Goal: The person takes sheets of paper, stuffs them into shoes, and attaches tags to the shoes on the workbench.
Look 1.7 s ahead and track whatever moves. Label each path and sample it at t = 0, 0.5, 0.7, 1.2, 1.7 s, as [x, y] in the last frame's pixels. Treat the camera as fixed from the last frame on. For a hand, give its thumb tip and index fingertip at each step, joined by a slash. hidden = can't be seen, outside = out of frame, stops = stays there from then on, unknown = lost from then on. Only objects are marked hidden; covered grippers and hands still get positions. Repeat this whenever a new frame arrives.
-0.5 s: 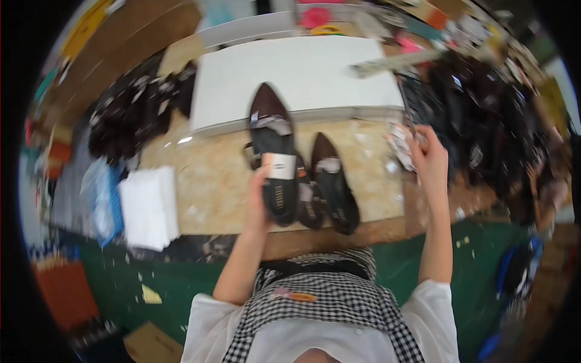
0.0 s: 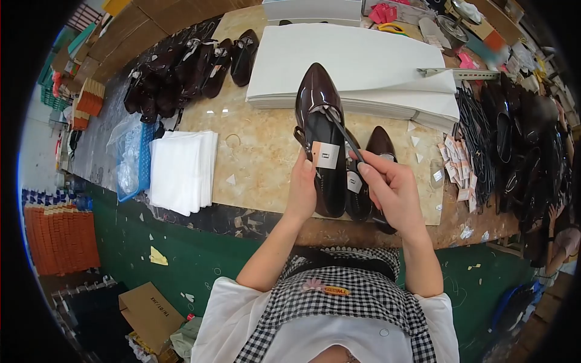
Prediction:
burgundy patent shoe with tag: [323, 141] [305, 153] [247, 157] [236, 159] [236, 159]
burgundy patent shoe with tag: [357, 183] [357, 183] [357, 183] [338, 158] [322, 137]
thin black shoe support stick: [346, 137] [313, 159] hidden hidden hidden
thin black shoe support stick: hidden hidden hidden [478, 108] [358, 151]
left hand: [309, 157]/[323, 144] [289, 161]/[312, 159] [248, 165]/[226, 149] [313, 172]/[328, 167] [289, 151]/[326, 144]
right hand: [361, 168]/[353, 155] [384, 175]/[380, 155] [487, 152]/[485, 149] [474, 121]/[475, 124] [382, 186]/[377, 161]

